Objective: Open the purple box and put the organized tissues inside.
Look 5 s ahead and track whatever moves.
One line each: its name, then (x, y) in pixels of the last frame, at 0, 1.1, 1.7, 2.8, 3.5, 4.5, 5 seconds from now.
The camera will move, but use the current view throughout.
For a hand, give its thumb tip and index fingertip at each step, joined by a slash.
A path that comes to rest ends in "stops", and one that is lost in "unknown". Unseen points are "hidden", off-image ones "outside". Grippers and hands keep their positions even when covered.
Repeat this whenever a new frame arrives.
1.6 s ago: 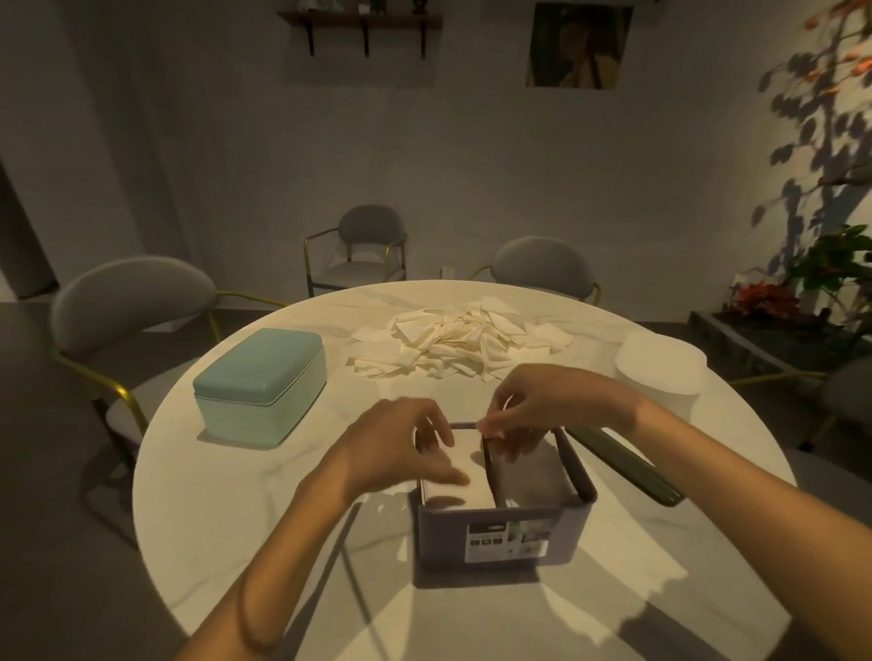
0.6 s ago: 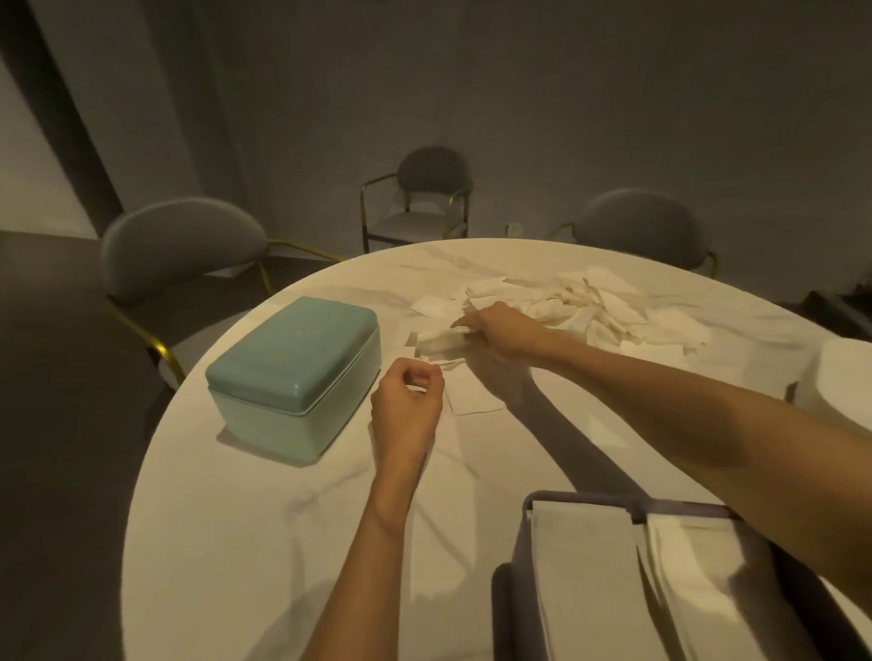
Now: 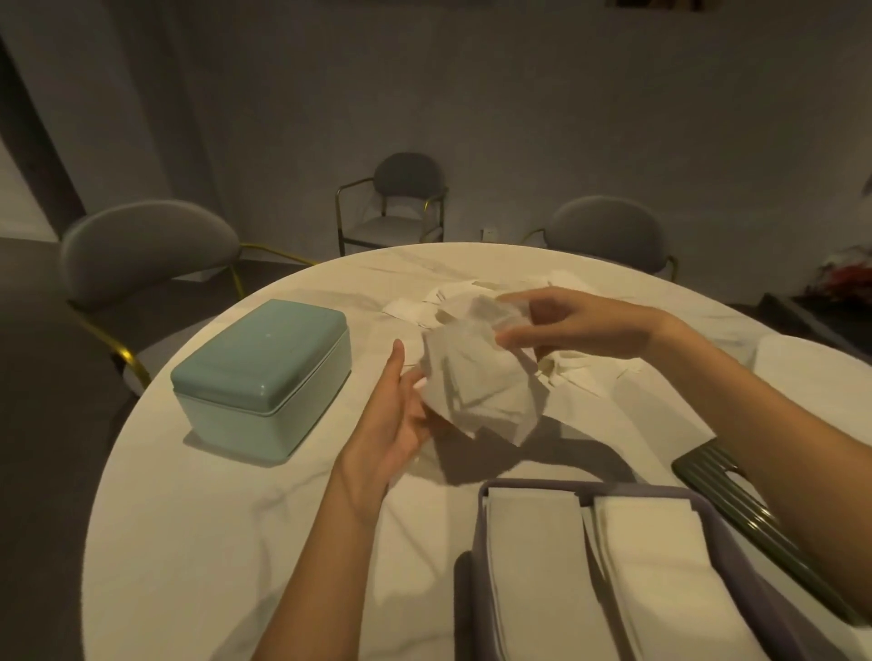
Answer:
small stack of white tissues: (480, 375) (495, 405) (495, 405) (509, 410) (512, 404) (482, 373) (483, 389)
left hand: (400, 340)/(445, 357) (442, 352)/(509, 365) (472, 382)/(498, 375) (519, 418)/(528, 405) (522, 435)/(526, 411) (483, 379)/(474, 361) (454, 356)/(454, 363)
right hand: (505, 333)/(483, 329) (507, 352)/(500, 347) (534, 373)/(545, 376) (511, 351)/(507, 348) (537, 304)/(531, 304) (500, 369)/(493, 354) (484, 395)/(479, 342)

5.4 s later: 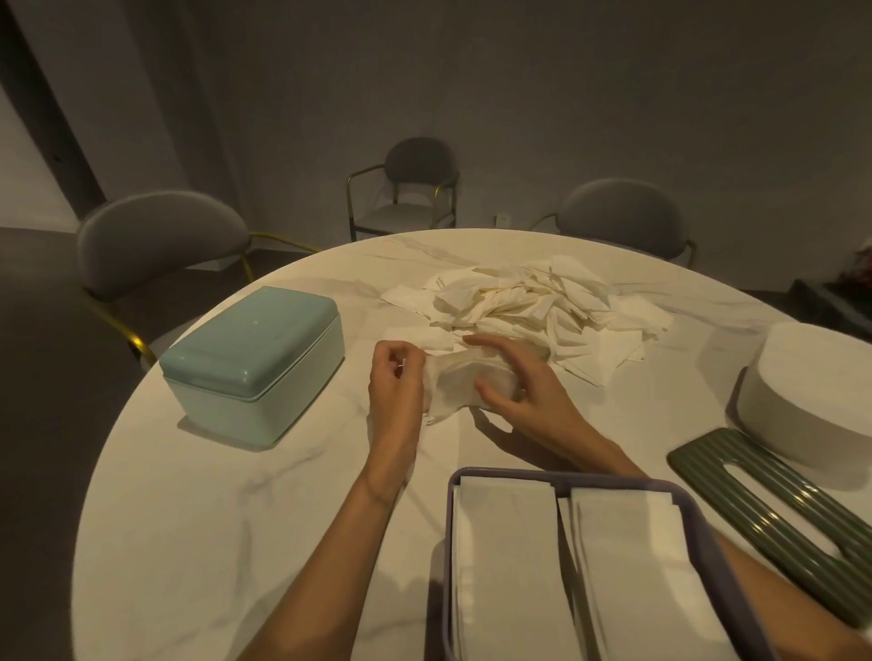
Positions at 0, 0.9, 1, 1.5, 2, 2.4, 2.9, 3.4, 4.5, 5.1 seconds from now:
small stack of white tissues: (461, 380) (462, 372) (461, 375) (473, 398) (453, 402) (454, 390) (453, 397) (457, 397) (488, 403) (471, 383)
left hand: (421, 349)/(421, 348) (457, 379)/(443, 354) (460, 379)/(446, 357) (450, 348)/(507, 374) (459, 381)/(490, 367) (441, 351)/(474, 343) (456, 354)/(489, 359) (445, 338)/(492, 346) (464, 338)/(529, 370) (462, 377)/(451, 364)
right hand: (479, 381)/(470, 339) (477, 376)/(478, 326) (477, 376)/(479, 335) (481, 370)/(488, 336) (532, 291)/(526, 283) (469, 373)/(466, 356) (466, 417)/(455, 378) (476, 352)/(474, 348) (485, 346)/(491, 328) (497, 380)/(490, 371)

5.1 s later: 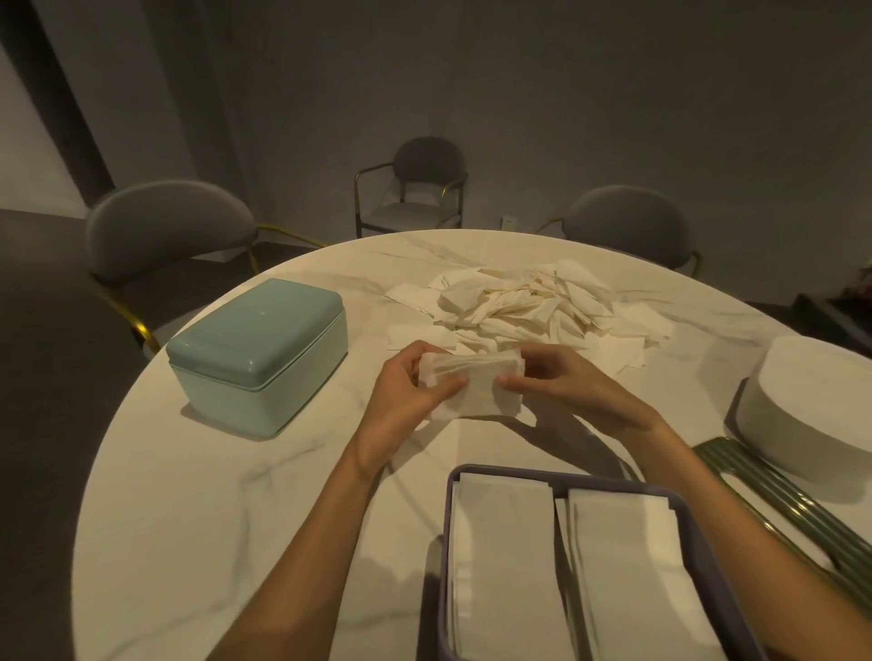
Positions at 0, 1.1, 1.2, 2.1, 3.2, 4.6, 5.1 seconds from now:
small stack of white tissues: (473, 383) (479, 390) (492, 376) (631, 537) (641, 570) stops
small stack of white tissues: hidden hidden hidden (548, 325) (500, 309) (514, 377) (511, 381)
left hand: (464, 376)/(454, 363) (465, 389)/(460, 370) (477, 373)/(469, 357) (647, 599)/(578, 502) (477, 349)/(473, 359) (485, 332)/(513, 351) (489, 345)/(509, 351)
right hand: (499, 381)/(493, 372) (524, 385)/(517, 356) (543, 369)/(537, 343) (610, 484)/(618, 447) (518, 309)/(506, 294) (517, 322)/(511, 323) (505, 351)/(508, 318)

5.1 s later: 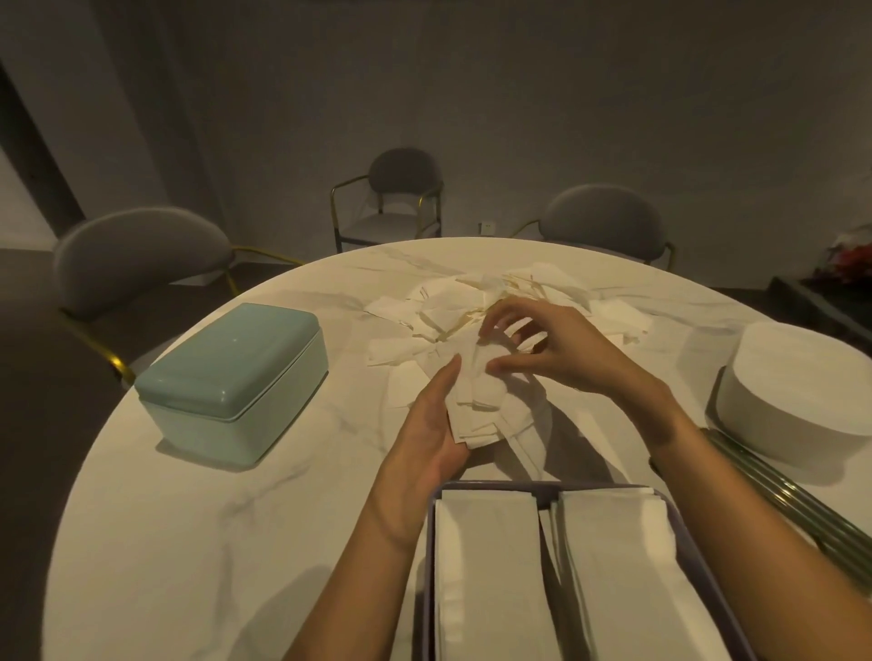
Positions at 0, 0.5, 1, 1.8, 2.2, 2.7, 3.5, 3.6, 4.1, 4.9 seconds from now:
small stack of white tissues: (490, 391) (481, 392) (468, 380) (482, 400) (479, 392) (473, 396) (448, 406) (445, 400) (443, 389) (460, 394)
left hand: (467, 355)/(489, 359) (457, 356)/(484, 366) (467, 366)/(459, 360) (460, 357)/(483, 362) (441, 356)/(476, 365) (440, 346)/(478, 358) (424, 363)/(418, 338) (411, 361)/(415, 342) (408, 353)/(421, 352) (463, 367)/(451, 346)
right hand: (483, 360)/(484, 327) (483, 372)/(484, 354) (503, 353)/(487, 360) (472, 379)/(468, 334) (479, 370)/(487, 328) (474, 337)/(473, 334) (471, 416)/(461, 389) (479, 412)/(462, 375) (514, 355)/(488, 334) (526, 361)/(503, 360)

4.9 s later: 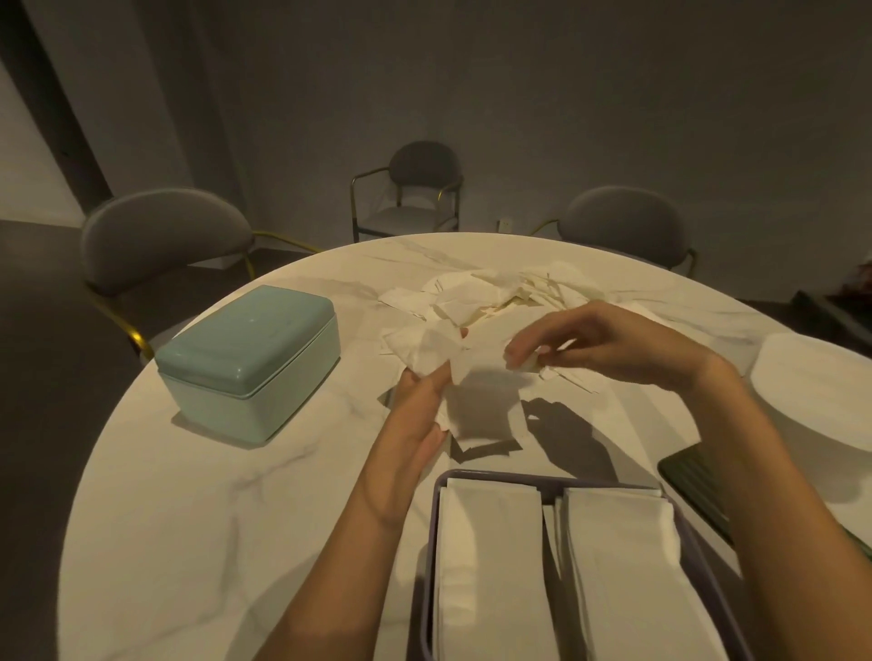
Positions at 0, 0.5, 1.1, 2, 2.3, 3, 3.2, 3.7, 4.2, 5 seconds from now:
small stack of white tissues: (470, 386) (477, 385) (480, 386) (465, 390) (466, 384) (473, 372) (471, 369) (472, 385) (485, 402) (483, 403)
left hand: (474, 360)/(463, 338) (476, 350)/(470, 342) (460, 341)/(479, 342) (421, 331)/(470, 343) (438, 337)/(478, 345) (497, 365)/(491, 350) (485, 371)/(478, 349) (476, 344)/(469, 341) (445, 340)/(480, 346) (476, 339)/(489, 344)
right hand: (538, 357)/(515, 355) (502, 351)/(497, 336) (513, 325)/(499, 323) (478, 323)/(481, 317) (478, 326)/(480, 331) (531, 276)/(535, 275) (519, 288)/(517, 283) (479, 344)/(486, 336) (491, 350)/(483, 346) (481, 344)/(491, 341)

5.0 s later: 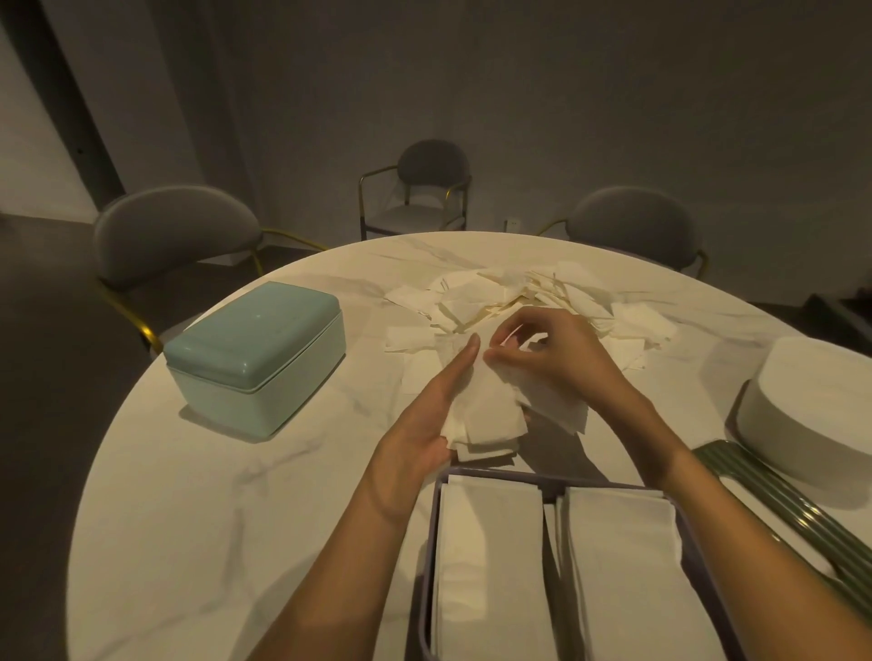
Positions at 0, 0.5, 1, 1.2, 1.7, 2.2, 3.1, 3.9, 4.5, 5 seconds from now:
small stack of white tissues: (486, 402) (496, 399) (502, 402) (501, 393) (480, 406) (506, 383) (506, 408) (509, 394) (505, 399) (521, 389)
left hand: (480, 337)/(494, 343) (491, 354)/(497, 354) (475, 365)/(488, 364) (473, 348)/(484, 357) (456, 335)/(509, 361) (503, 394)/(489, 369) (477, 361)/(466, 355) (516, 388)/(495, 370) (475, 354)/(487, 363) (502, 393)/(495, 363)
right hand: (486, 343)/(495, 340) (488, 310)/(508, 303) (503, 378)/(502, 364) (512, 354)/(494, 349) (480, 371)/(487, 341) (529, 388)/(521, 366) (502, 412)/(513, 375) (528, 393)/(525, 368) (523, 394)/(515, 365) (562, 390)/(553, 364)

